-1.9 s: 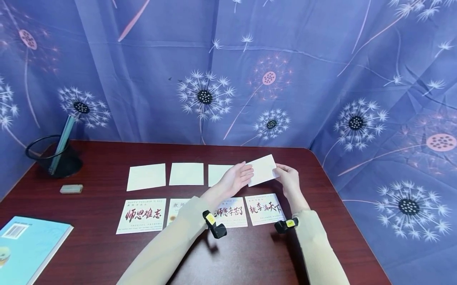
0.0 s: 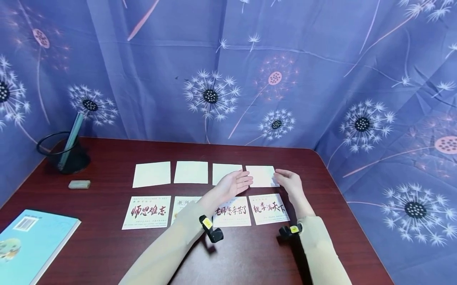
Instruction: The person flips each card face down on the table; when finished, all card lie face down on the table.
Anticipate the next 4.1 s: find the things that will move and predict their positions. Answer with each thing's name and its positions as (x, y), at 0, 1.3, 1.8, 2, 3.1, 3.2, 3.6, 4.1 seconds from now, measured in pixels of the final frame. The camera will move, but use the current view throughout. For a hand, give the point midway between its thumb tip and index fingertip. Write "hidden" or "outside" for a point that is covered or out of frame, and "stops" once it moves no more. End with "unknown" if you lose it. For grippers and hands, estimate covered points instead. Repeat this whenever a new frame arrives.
left hand: (248, 172) (145, 177) (120, 186) (120, 188) (123, 189) (123, 189) (127, 189) (136, 194)
right hand: (277, 173) (180, 194) (168, 201) (169, 202) (167, 207) stops

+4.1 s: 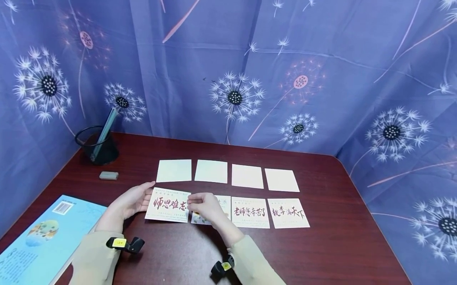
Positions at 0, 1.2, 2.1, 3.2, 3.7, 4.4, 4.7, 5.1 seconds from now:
card with red 师恩难忘 lettering: (168, 205) (164, 200) (164, 194) (162, 208) (160, 210) (161, 215) stops
left hand: (160, 189) (160, 181) (161, 175) (164, 184) (163, 185) (165, 183) (173, 183) (184, 186)
right hand: (189, 203) (168, 197) (174, 184) (187, 201) (189, 202) (199, 199) (216, 193) (233, 190)

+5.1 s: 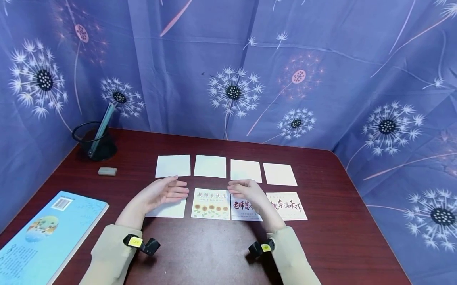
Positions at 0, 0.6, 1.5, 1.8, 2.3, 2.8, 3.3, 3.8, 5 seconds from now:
left hand: (184, 182) (188, 183) (189, 185) (189, 185) (193, 187) (194, 189) (196, 189) (195, 182) (201, 183)
right hand: (232, 185) (232, 190) (232, 190) (232, 190) (233, 190) (229, 189) (214, 195) (213, 192) (219, 193)

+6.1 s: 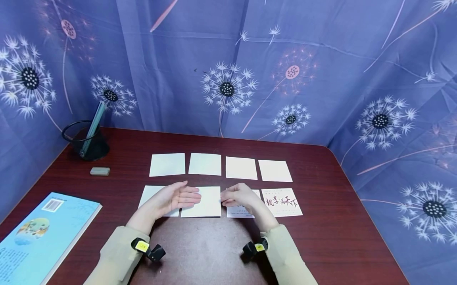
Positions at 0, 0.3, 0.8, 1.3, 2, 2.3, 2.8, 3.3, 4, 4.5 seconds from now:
card with red 老师您辛苦了 lettering: (241, 207) (241, 207) (241, 207) (241, 207) (241, 207) (241, 207) (241, 207) (249, 204) stops
left hand: (194, 187) (194, 188) (196, 186) (205, 187) (219, 179) (221, 181) (220, 182) (221, 183) (221, 182) (228, 190)
right hand: (224, 196) (225, 196) (226, 194) (241, 187) (261, 187) stops

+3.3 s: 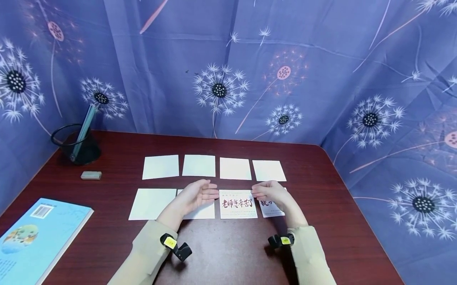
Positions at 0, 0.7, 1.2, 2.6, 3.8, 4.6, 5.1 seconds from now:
card with red 老师您辛苦了 lettering: (238, 203) (238, 202) (239, 201) (240, 193) (241, 187) (240, 192) (239, 196)
left hand: (214, 184) (215, 183) (222, 191) (226, 184) (230, 180) (226, 183) unknown
right hand: (255, 189) (255, 189) (255, 189) (241, 185) (246, 181) (254, 191) (254, 196)

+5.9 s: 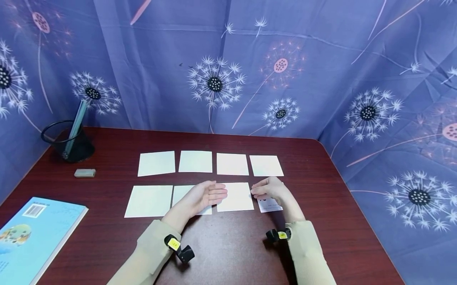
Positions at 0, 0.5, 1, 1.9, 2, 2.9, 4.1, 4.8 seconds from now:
card with red 老师您辛苦了 lettering: (235, 196) (245, 201) stops
card with red 桃李满天下 lettering: (270, 203) (270, 203) (270, 203) (285, 198) stops
left hand: (222, 184) (226, 185) (245, 184) (254, 183) (255, 184) (254, 184) (259, 187) (259, 186)
right hand: (254, 190) (265, 183) (282, 179) (288, 187) (289, 188) (291, 189) (288, 188) (282, 184)

